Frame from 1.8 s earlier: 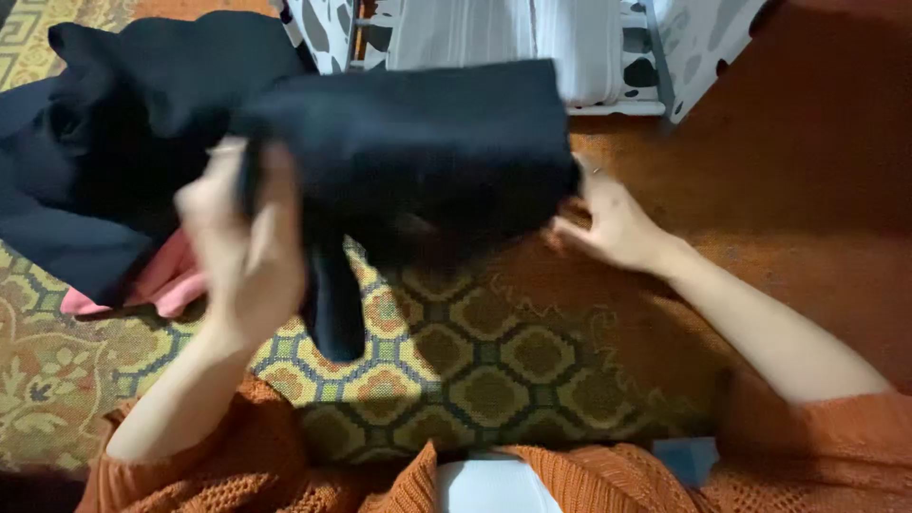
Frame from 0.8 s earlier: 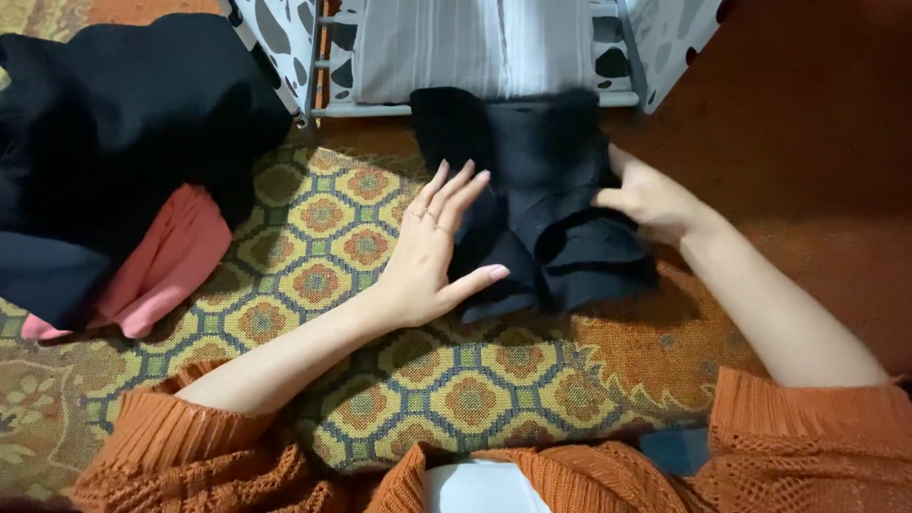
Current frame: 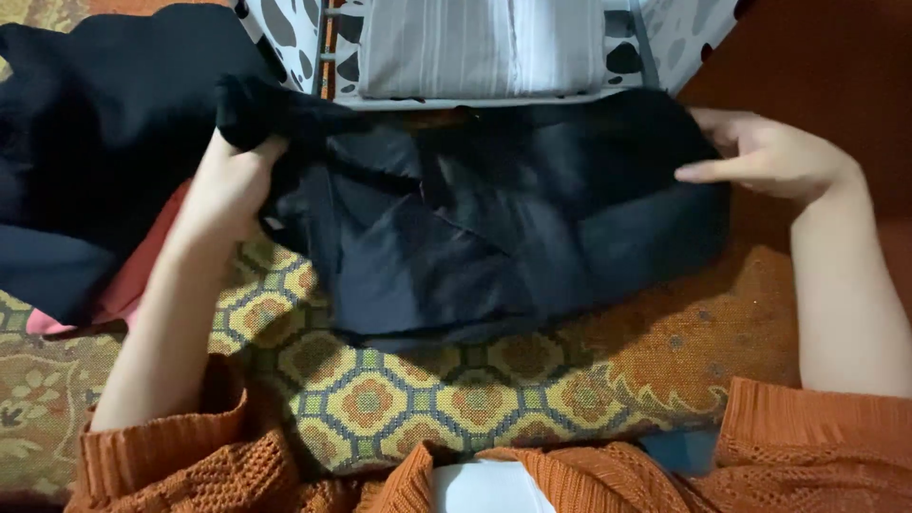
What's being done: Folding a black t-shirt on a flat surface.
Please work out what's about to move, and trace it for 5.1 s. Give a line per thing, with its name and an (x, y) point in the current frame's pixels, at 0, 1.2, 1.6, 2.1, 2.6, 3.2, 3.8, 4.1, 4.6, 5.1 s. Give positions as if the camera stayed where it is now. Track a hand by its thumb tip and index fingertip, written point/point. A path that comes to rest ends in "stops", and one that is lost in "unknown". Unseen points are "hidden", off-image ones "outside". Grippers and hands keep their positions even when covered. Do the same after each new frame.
black t-shirt: (499, 217) (517, 236) (502, 225) (541, 226) (544, 235) (544, 228) (544, 210) (547, 208) (541, 203) (539, 205)
left hand: (271, 127)/(272, 107) (390, 276)/(367, 159) (412, 326)/(387, 263) (315, 278)/(363, 242) (274, 297)/(246, 281) (390, 169)/(387, 160) (423, 218)/(412, 167) (398, 203)/(395, 190) (381, 185)/(378, 176) (403, 214)/(397, 203)
right hand: (687, 168)/(692, 153) (685, 171)/(716, 133) (557, 277)/(524, 244) (744, 134)/(755, 136) unknown

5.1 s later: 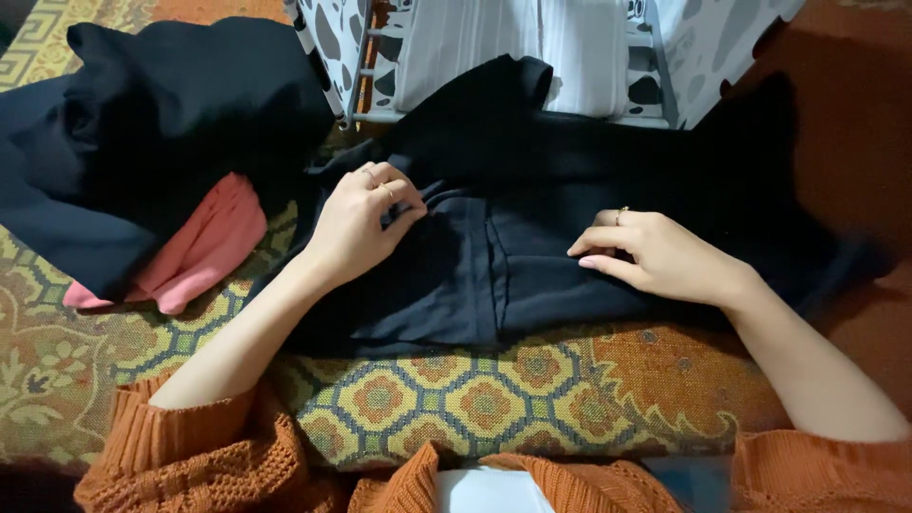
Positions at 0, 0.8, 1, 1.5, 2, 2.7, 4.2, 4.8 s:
black t-shirt: (556, 221) (545, 224) (551, 227) (557, 257) (556, 283) (540, 277) (537, 247) (534, 236)
left hand: (423, 220)/(418, 210) (392, 177)/(387, 174) (399, 202)/(394, 200) (391, 442)/(444, 339) (394, 228)/(392, 205) (268, 85)/(273, 92) (342, 164)/(345, 133) (491, 417)/(495, 332)
right hand: (586, 264)/(577, 253) (583, 271)/(575, 244) (603, 312)/(596, 276) (762, 430)/(696, 391) (710, 257)/(704, 228) (707, 149)/(728, 124) (740, 179)/(738, 151) (570, 374)/(564, 352)

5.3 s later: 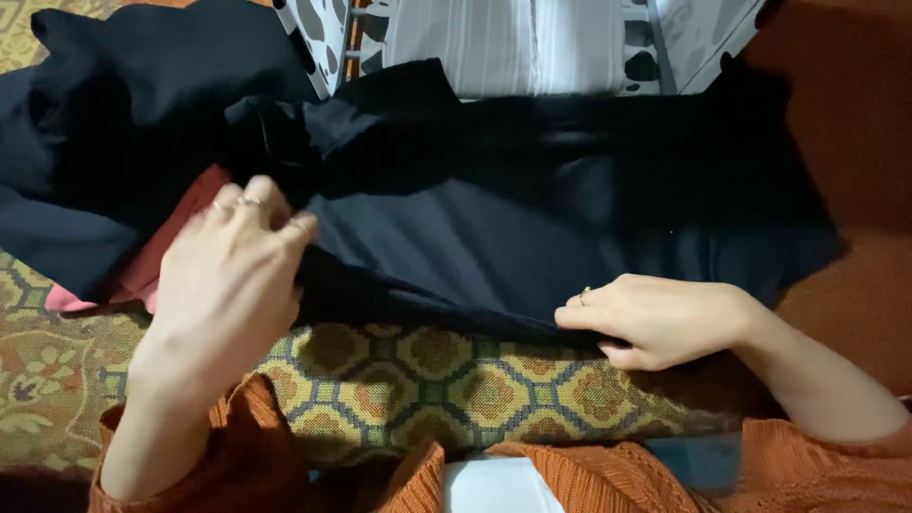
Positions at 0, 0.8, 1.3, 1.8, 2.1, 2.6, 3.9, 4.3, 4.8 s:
black t-shirt: (527, 217) (523, 223) (520, 242) (526, 205) (527, 200) (520, 204) stops
left hand: (285, 265)/(308, 223) (265, 409)/(311, 318) (134, 434)/(201, 356) (242, 193)/(261, 167) (243, 163)/(259, 116) (261, 175)/(225, 131) (231, 211)/(218, 191) (237, 242)/(217, 177) (335, 194)/(339, 187)
right hand: (609, 359)/(571, 330) (809, 330)/(779, 291) unknown

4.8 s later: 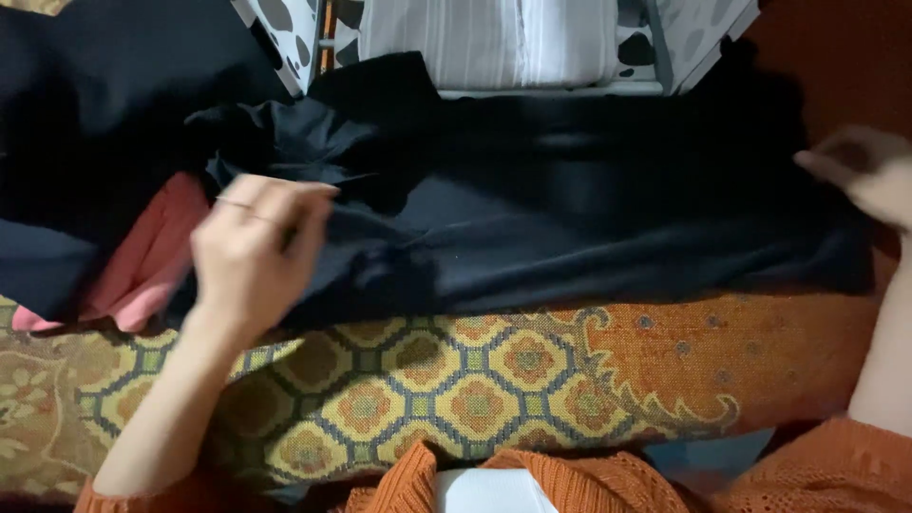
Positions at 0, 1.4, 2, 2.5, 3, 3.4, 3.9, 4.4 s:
left hand: (320, 203)/(323, 195) (404, 242)/(408, 194) (428, 283)/(441, 229) (424, 316)/(435, 217) (425, 277)/(433, 214) (486, 252)/(484, 194) (500, 270)/(476, 187) (500, 268)/(472, 182)
right hand: (800, 152)/(817, 156) (697, 174)/(708, 172) (810, 173)/(852, 153) (562, 303)/(530, 245) (618, 336)/(571, 331) (510, 270)/(496, 208) (525, 278)/(505, 201) (579, 210)/(585, 143)

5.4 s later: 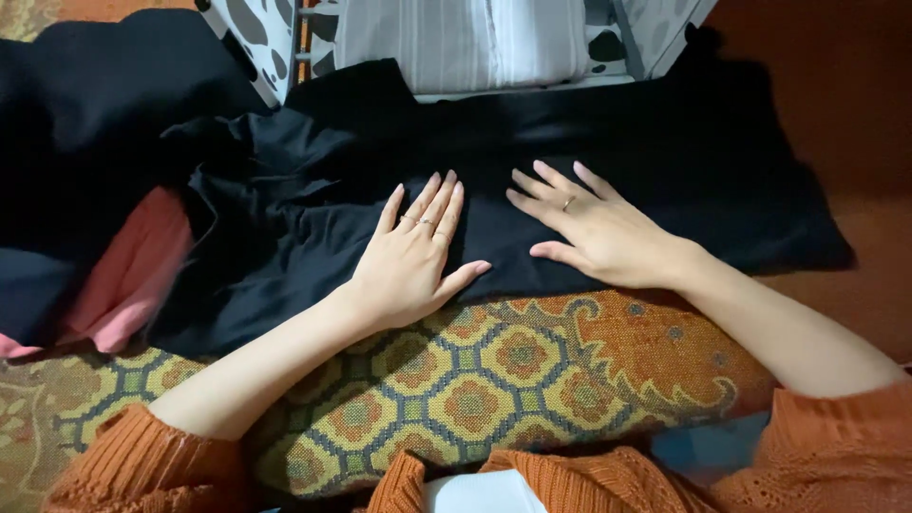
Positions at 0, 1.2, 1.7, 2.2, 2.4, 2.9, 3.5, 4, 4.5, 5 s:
left hand: (484, 265)/(456, 184) (487, 267)/(459, 188) (487, 268)/(459, 189) (482, 271)/(456, 191) (485, 269)/(459, 188) (485, 268)/(459, 188) (478, 265)/(478, 192) (476, 263)/(457, 193) (460, 276)/(443, 200) (340, 249)/(315, 183)
right hand: (535, 251)/(520, 181) (790, 162)/(818, 163) (804, 143)/(827, 144) (796, 162)/(813, 172) (763, 134)/(761, 132) (777, 112)/(779, 61) (626, 153)/(630, 143) (523, 257)/(495, 193) stops

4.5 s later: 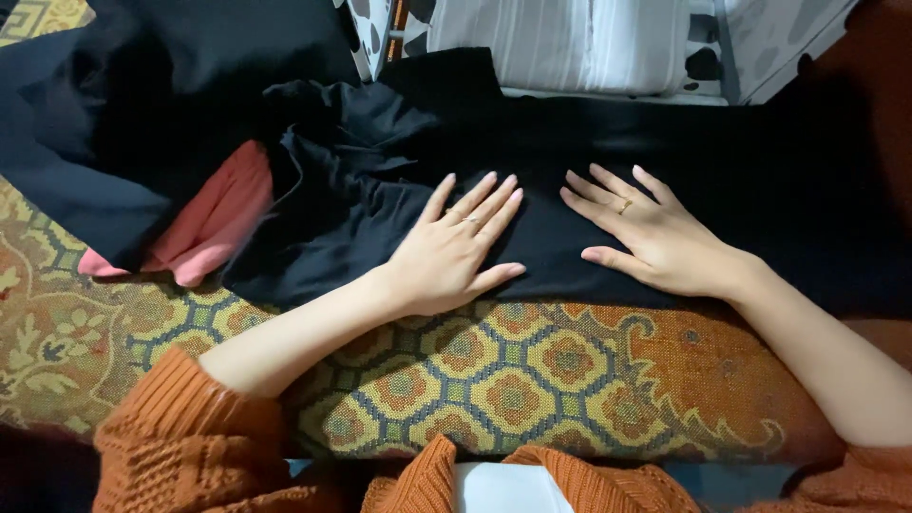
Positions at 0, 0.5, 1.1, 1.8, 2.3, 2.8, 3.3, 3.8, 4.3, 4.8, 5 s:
left hand: (520, 268)/(514, 188) (403, 222)/(389, 153) (305, 124)/(282, 122) (265, 138)/(272, 116) (323, 179)/(325, 138) (290, 111)/(285, 91) (341, 149)/(309, 70) (313, 145)/(276, 66) (329, 149)/(288, 64) (256, 101)/(264, 101) (228, 97)/(239, 105)
right hand: (586, 258)/(566, 189) (582, 259)/(563, 191) (584, 257)/(565, 193) (584, 256)/(566, 194) (584, 256)/(565, 193) (584, 260)/(565, 197) (593, 258)/(563, 188) (412, 161)/(381, 71) (387, 92)/(385, 96) (397, 132)/(396, 109) (406, 91)/(400, 82)

